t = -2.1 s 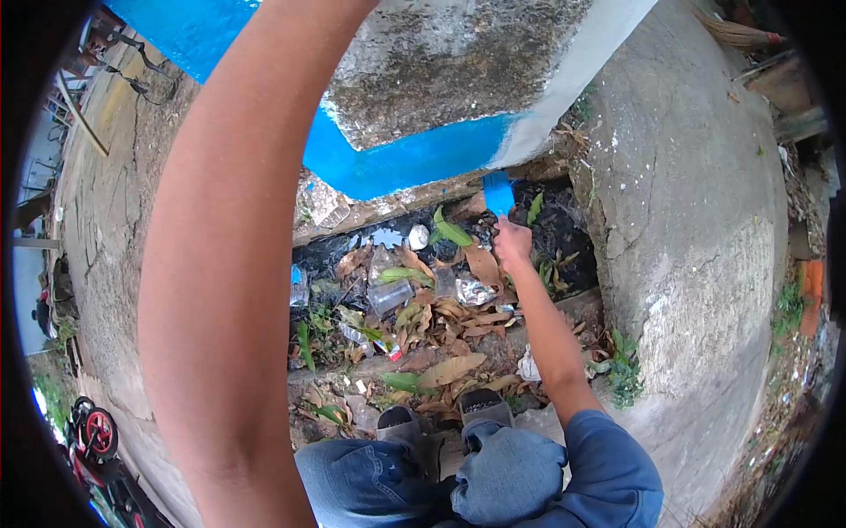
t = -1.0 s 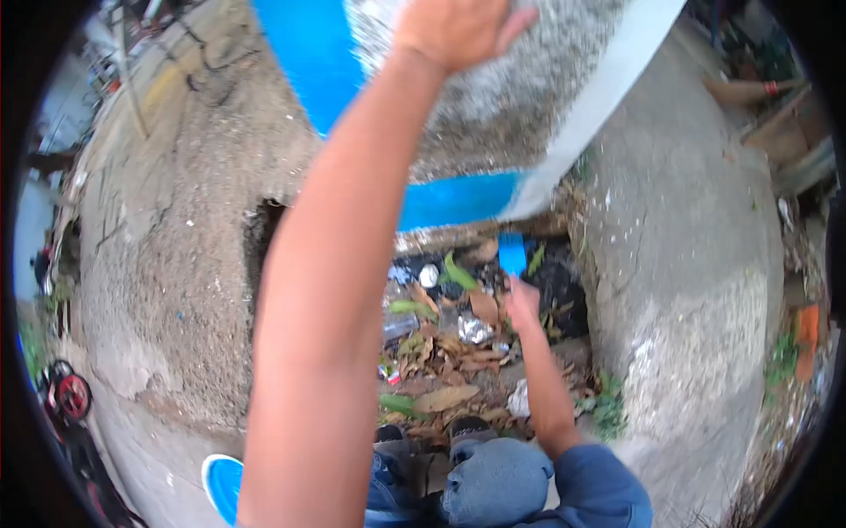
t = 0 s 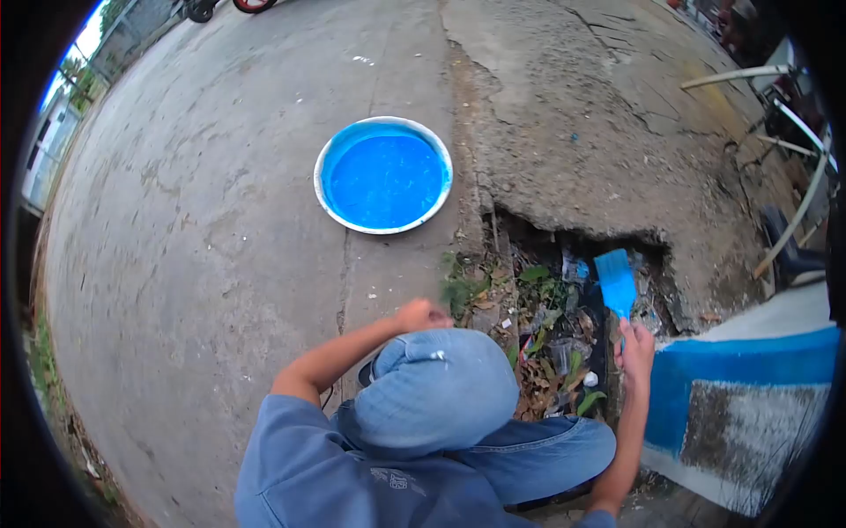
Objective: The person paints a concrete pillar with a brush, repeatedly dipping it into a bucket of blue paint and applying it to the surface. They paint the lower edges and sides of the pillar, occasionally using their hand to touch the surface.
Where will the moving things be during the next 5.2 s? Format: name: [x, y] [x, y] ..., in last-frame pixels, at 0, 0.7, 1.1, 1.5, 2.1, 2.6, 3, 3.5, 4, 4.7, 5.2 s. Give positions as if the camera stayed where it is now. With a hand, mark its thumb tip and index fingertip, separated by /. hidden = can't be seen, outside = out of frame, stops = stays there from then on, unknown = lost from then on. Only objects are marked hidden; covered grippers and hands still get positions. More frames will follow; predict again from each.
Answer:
blue paintbrush: [619, 293] [410, 179] [404, 176] [410, 179] [414, 196] [419, 194] [470, 174] [668, 297] [595, 453] [610, 459] [648, 461]
left hand: [451, 324]/[448, 321] [438, 332]/[431, 331] [438, 330]/[431, 331] [444, 323]/[441, 323] [456, 301]/[453, 303] [461, 301]/[457, 303] [447, 314]/[444, 315] [466, 342]/[461, 345] [474, 352]/[467, 352] [505, 370]/[495, 370] [502, 366]/[493, 366]
right hand: [624, 321]/[616, 331] [421, 176]/[434, 175] [408, 169]/[419, 169] [407, 175]/[417, 182] [436, 202]/[432, 211] [445, 204]/[438, 212] [508, 199]/[496, 205] [694, 347]/[672, 340] [577, 481]/[575, 470] [595, 468]/[592, 467] [639, 464]/[635, 462]

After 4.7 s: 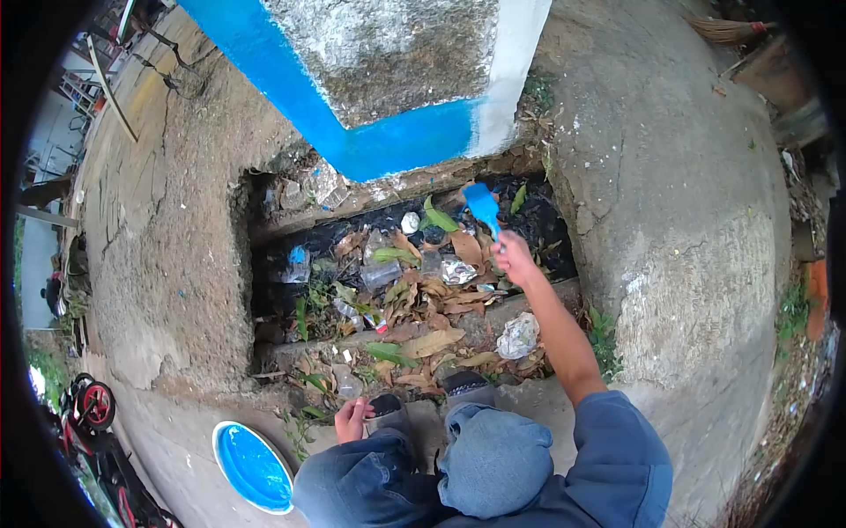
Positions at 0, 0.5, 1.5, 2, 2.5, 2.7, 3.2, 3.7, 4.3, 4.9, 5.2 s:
blue paintbrush: [485, 211] [486, 150] [483, 165] [499, 136] [492, 179] [487, 163] [520, 116] [493, 181] [536, 99] [491, 177] [496, 147]
right hand: [498, 233]/[498, 238] [491, 164]/[488, 173] [492, 179]/[487, 188] [507, 172]/[502, 167] [496, 195]/[491, 198] [495, 173]/[490, 182] [524, 158]/[520, 152] [501, 196]/[499, 201] [550, 139]/[545, 132] [500, 190]/[497, 198] [503, 160]/[498, 167]

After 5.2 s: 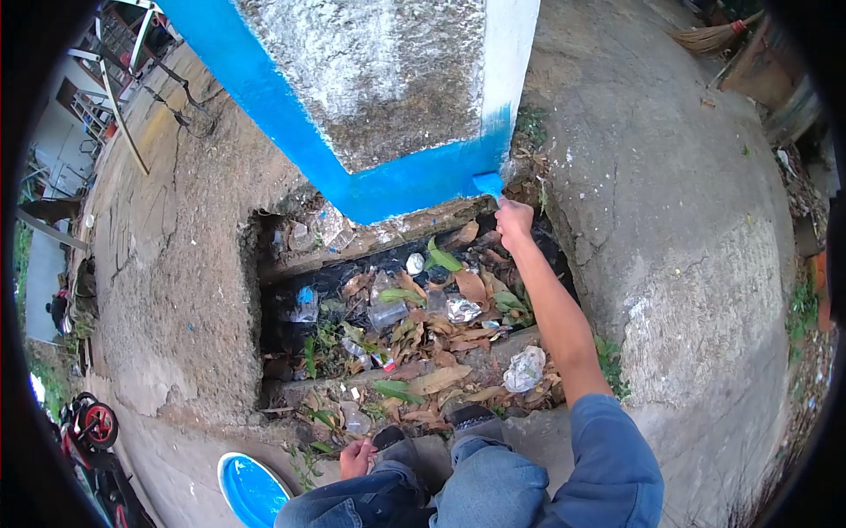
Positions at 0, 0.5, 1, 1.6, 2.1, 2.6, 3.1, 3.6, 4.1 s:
blue paintbrush: [492, 186] [511, 134] [474, 202] [488, 182] [483, 196] [532, 61] [505, 217] [513, 171] [501, 205]
left hand: [367, 441]/[371, 445] [369, 441]/[373, 446] [367, 444]/[371, 448] [367, 443]/[372, 448] [366, 444]/[370, 449] [370, 438]/[375, 442] [360, 442]/[364, 447] [362, 444]/[366, 449] [367, 422]/[371, 425]
right hand: [499, 198]/[495, 205] [519, 179]/[515, 172] [483, 220]/[480, 224] [499, 215]/[493, 214] [489, 208]/[487, 216] [555, 107]/[546, 108] [514, 230]/[511, 237] [522, 191]/[516, 197] [508, 226]/[506, 227]

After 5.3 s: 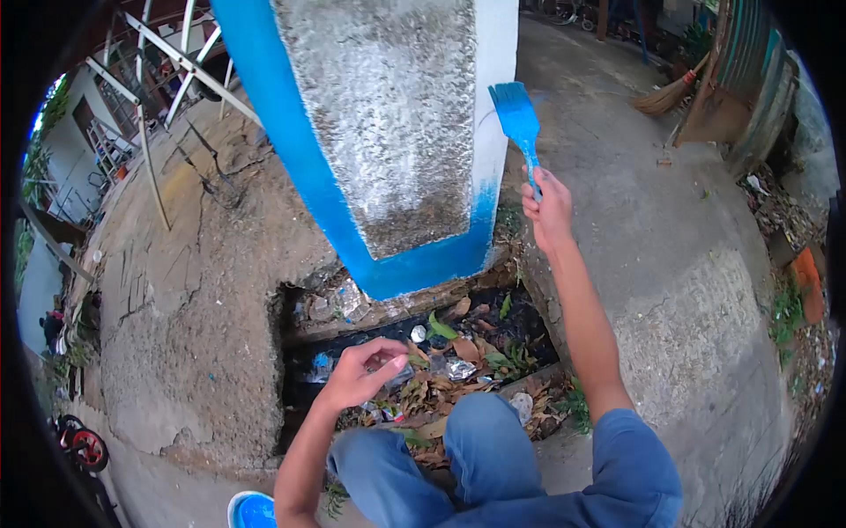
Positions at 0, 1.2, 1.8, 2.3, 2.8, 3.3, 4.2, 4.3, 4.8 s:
blue paintbrush: [521, 127] [500, 152] [475, 359] [289, 390] outside outside [238, 483] [243, 453] [489, 312]
left hand: [403, 361]/[404, 354] [428, 359]/[427, 352] [409, 465]/[396, 443] outside/[353, 524] outside outside outside outside [474, 478]/[488, 449]
right hand: [535, 174]/[523, 174] [517, 184]/[511, 187] [484, 368]/[481, 374] [320, 407]/[324, 405] [254, 525]/[255, 518] outside/[266, 526] [240, 460]/[250, 468] [251, 432]/[260, 440] [505, 322]/[515, 319]

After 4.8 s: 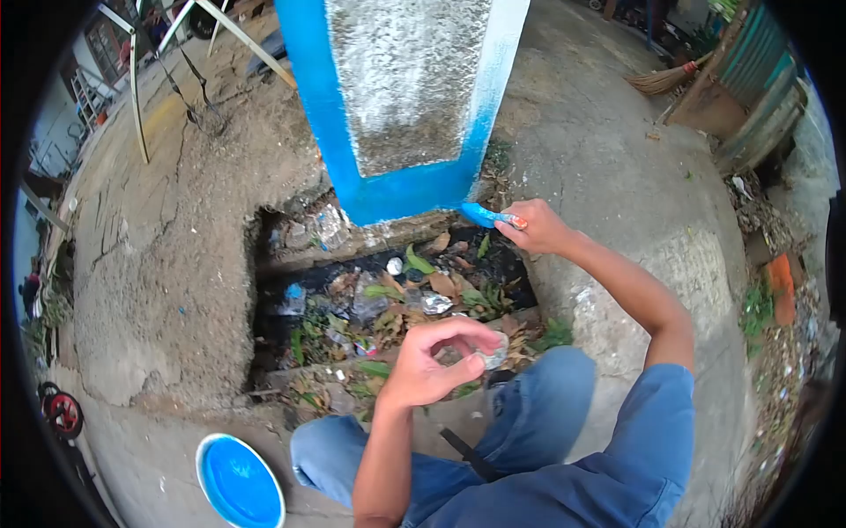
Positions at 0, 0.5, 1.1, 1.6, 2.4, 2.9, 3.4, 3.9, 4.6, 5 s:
blue paintbrush: [485, 216] [540, 164] [536, 85] [514, 121] [539, 32] [494, 162] [521, 77] [488, 185] [529, 83] [489, 175]
left hand: [486, 364]/[493, 340] [549, 246]/[544, 243] [508, 180]/[526, 188] [470, 178]/[481, 184] [486, 175]/[495, 182] [493, 174]/[506, 180] [495, 172]/[508, 180] [501, 175]/[513, 181] [489, 173]/[505, 180] [496, 179]/[507, 184]
right hand: [501, 226]/[510, 227] [562, 185]/[570, 180] [558, 118]/[557, 99] [543, 148]/[544, 138] [558, 74]/[555, 54] [516, 181]/[516, 174] [537, 116]/[538, 96] [509, 206]/[508, 200] [544, 120]/[545, 101] [508, 201]/[507, 193]

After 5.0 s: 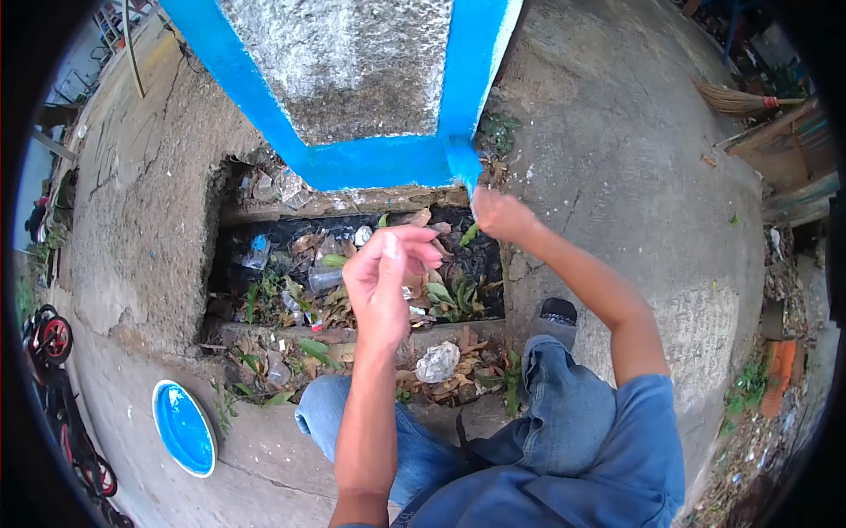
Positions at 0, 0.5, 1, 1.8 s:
blue paintbrush: [467, 168] [462, 197] [482, 156] [436, 200]
left hand: [389, 234]/[428, 233] [365, 228]/[404, 226] [386, 221]/[424, 226] [398, 219]/[446, 227]
right hand: [486, 210]/[487, 198] [472, 198]/[468, 212] [510, 170]/[506, 173] [478, 239]/[470, 242]

